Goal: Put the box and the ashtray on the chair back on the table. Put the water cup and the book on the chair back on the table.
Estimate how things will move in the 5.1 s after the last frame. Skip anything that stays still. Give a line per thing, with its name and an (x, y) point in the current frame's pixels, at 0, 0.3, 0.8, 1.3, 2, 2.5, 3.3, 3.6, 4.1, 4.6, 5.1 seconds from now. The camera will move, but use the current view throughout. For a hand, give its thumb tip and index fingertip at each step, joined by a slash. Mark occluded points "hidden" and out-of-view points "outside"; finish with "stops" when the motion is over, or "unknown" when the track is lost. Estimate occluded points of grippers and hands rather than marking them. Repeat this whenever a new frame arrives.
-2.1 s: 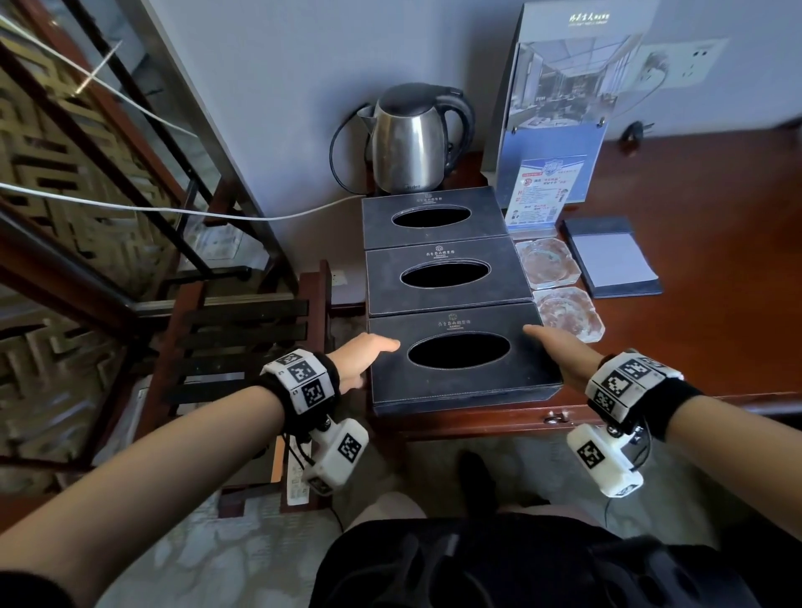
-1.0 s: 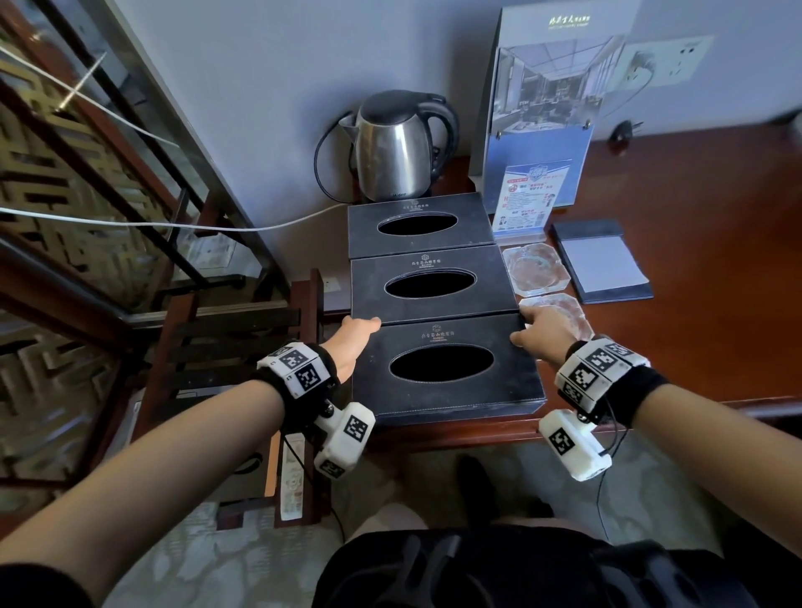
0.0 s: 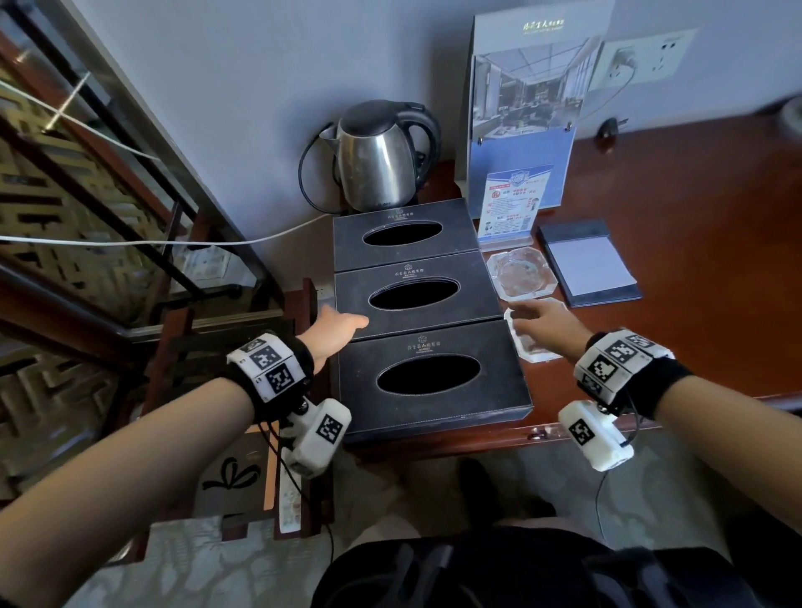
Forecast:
left hand: (373, 313)/(336, 306) (451, 304)/(444, 267) (522, 273)/(524, 253) (513, 289)/(547, 260) (500, 293)/(545, 253) (501, 293)/(535, 242) (517, 213)/(522, 213) (465, 183)/(469, 185) (334, 209)/(339, 216) (208, 288)/(224, 288) (102, 402)/(118, 403)
right hand: (515, 324)/(506, 304) (551, 340)/(549, 291) (565, 362)/(542, 288) (567, 357)/(544, 294) (560, 358)/(551, 288) (560, 360)/(551, 286) (562, 240)/(548, 238) (503, 208)/(495, 216) (359, 230)/(367, 242) (258, 294)/(260, 306) (190, 379)/(202, 390)

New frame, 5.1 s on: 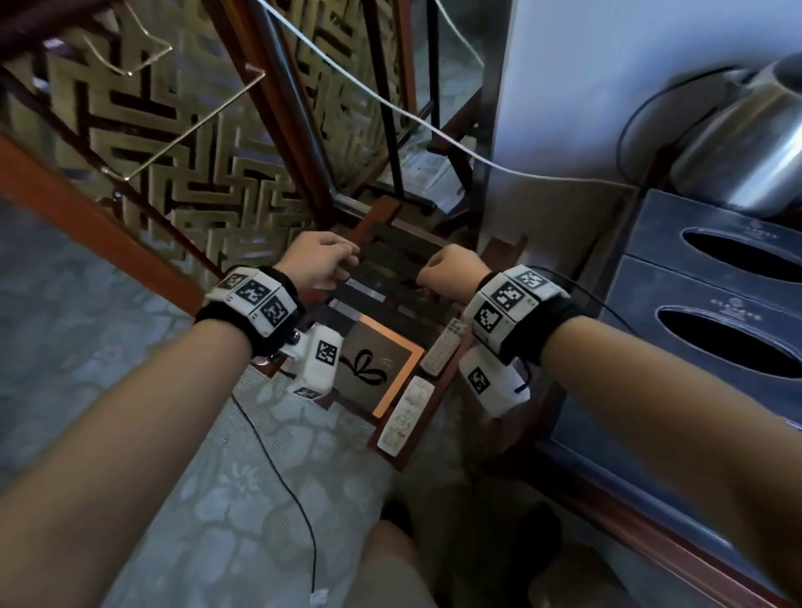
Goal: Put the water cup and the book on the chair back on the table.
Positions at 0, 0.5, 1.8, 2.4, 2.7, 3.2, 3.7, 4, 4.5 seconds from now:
clear drinking glass: hidden hidden (254, 341) (249, 335) (241, 289) (253, 124) outside outside outside
gray and orange book with bow design: (370, 367) (370, 367) (364, 371) (358, 366) (358, 336) (387, 189) outside outside outside
left hand: (347, 246)/(360, 255) (265, 298)/(240, 317) (273, 336)/(230, 340) (270, 327)/(228, 333) (269, 282)/(217, 290) (275, 104)/(239, 106) outside outside outside
right hand: (421, 273)/(422, 289) (381, 318)/(389, 322) (390, 362)/(416, 338) (381, 349)/(389, 343) (381, 311)/(391, 311) (426, 168)/(436, 171) outside outside outside

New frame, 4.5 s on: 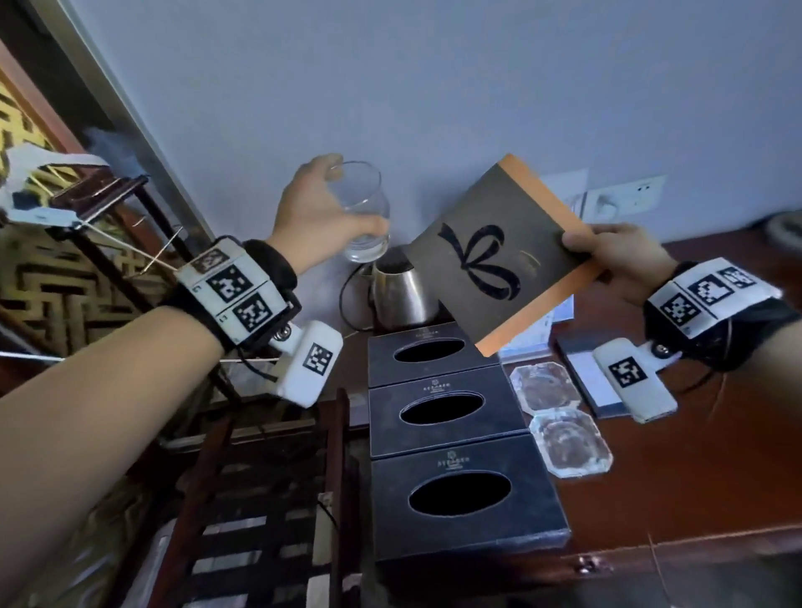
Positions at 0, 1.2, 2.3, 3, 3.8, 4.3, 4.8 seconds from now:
clear drinking glass: (358, 211) (587, 232) (737, 221) (733, 293) (736, 386) (721, 400) (748, 397)
gray and orange book with bow design: (501, 256) (707, 308) (709, 321) (709, 362) (704, 366) (706, 361) (726, 328)
left hand: (392, 223)/(343, 157) (580, 264)/(558, 205) (704, 263)/(635, 220) (690, 340)/(654, 292) (692, 436)/(687, 393) (677, 447)/(670, 405) (665, 395)/(665, 345)
right hand: (560, 236)/(560, 235) (761, 294)/(772, 297) (753, 299)/(748, 298) (765, 352)/(754, 349) (766, 359)/(752, 352) (766, 352)/(752, 344) (782, 309)/(760, 297)

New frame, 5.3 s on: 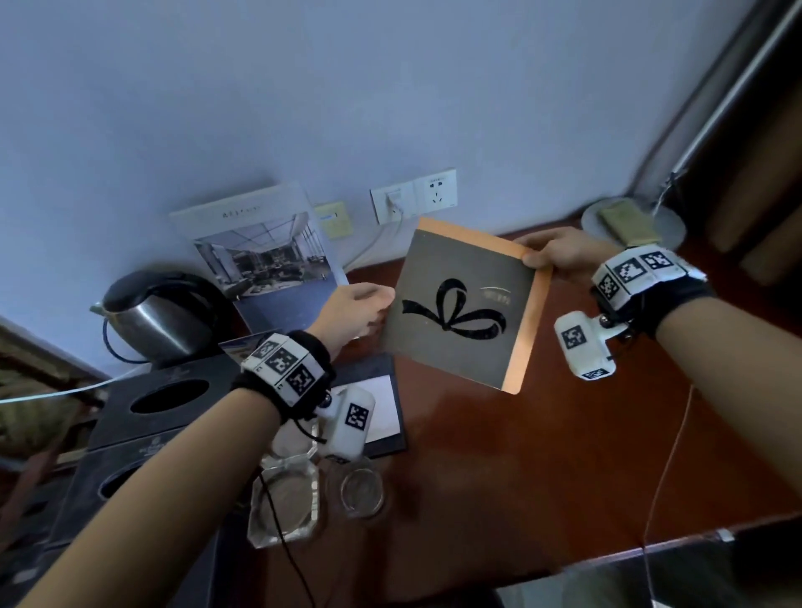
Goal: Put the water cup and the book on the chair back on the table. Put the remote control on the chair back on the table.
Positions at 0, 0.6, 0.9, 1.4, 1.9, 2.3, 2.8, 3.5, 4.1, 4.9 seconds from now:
gray and orange book with bow design: (466, 306) (443, 296) (437, 312) (467, 361) (456, 375) (456, 376) (456, 376) (456, 380) (456, 380) hidden
left hand: (392, 289)/(399, 294) (375, 303)/(373, 297) (379, 325)/(378, 322) (412, 369)/(417, 372) (404, 400)/(411, 403) (406, 395)/(404, 384) (411, 394)/(402, 381) (344, 278)/(344, 275) (87, 312)/(110, 321) outside
right hand: (530, 264)/(510, 255) (496, 233)/(487, 218) (500, 297)/(492, 292) (515, 355)/(508, 349) (499, 361)/(495, 355) (494, 379)/(499, 369) (499, 370)/(502, 361) (406, 268)/(403, 274) (181, 301)/(188, 319) outside

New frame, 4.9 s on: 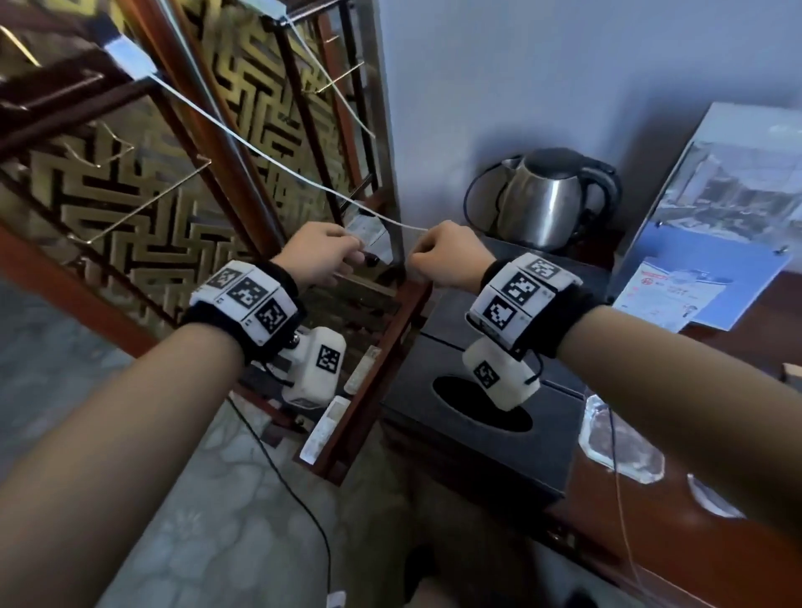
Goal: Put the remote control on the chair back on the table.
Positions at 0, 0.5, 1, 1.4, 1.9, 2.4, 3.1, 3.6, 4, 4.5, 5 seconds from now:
white remote control with screen: (325, 430) (325, 430) (325, 430) (325, 430) (323, 431) (323, 435) (321, 436) (305, 422) (293, 410) (243, 388) (211, 384)
gray remote control: (362, 370) (362, 370) (362, 370) (362, 370) (362, 370) (361, 376) (371, 369) (360, 389) (348, 383) (312, 361) (305, 333)
left hand: (355, 238)/(366, 247) (276, 309)/(287, 316) (281, 381)/(284, 387) (297, 416)/(296, 419) (329, 427)/(321, 410) (324, 427)/(322, 434) (317, 435)/(324, 435) (301, 423)/(310, 422) (289, 408)/(299, 408) (239, 377)/(256, 374) (210, 347)/(231, 362)
right hand: (415, 257)/(412, 272) (318, 323)/(320, 335) (317, 366)/(325, 371) (330, 372)/(335, 373) (321, 353)/(321, 354) (344, 374)/(358, 364) (360, 376)/(374, 354) (347, 390)/(368, 371) (334, 376)/(348, 371) (303, 347)/(323, 342) (280, 327)/(317, 310)

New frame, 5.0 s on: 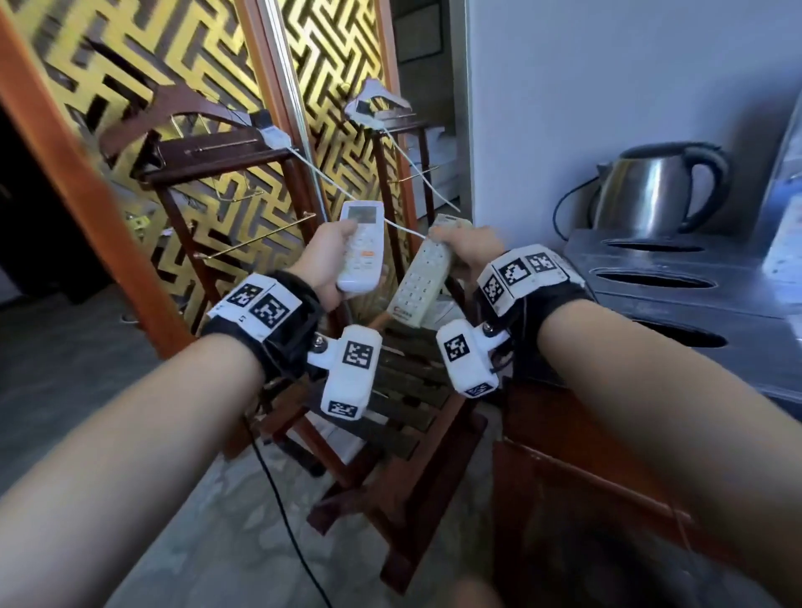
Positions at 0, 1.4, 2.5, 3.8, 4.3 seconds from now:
white remote control with screen: (361, 246) outside outside outside outside
gray remote control: (426, 271) outside outside outside outside
left hand: (358, 224)/(377, 238) outside outside outside outside
right hand: (416, 231)/(443, 241) outside outside outside outside

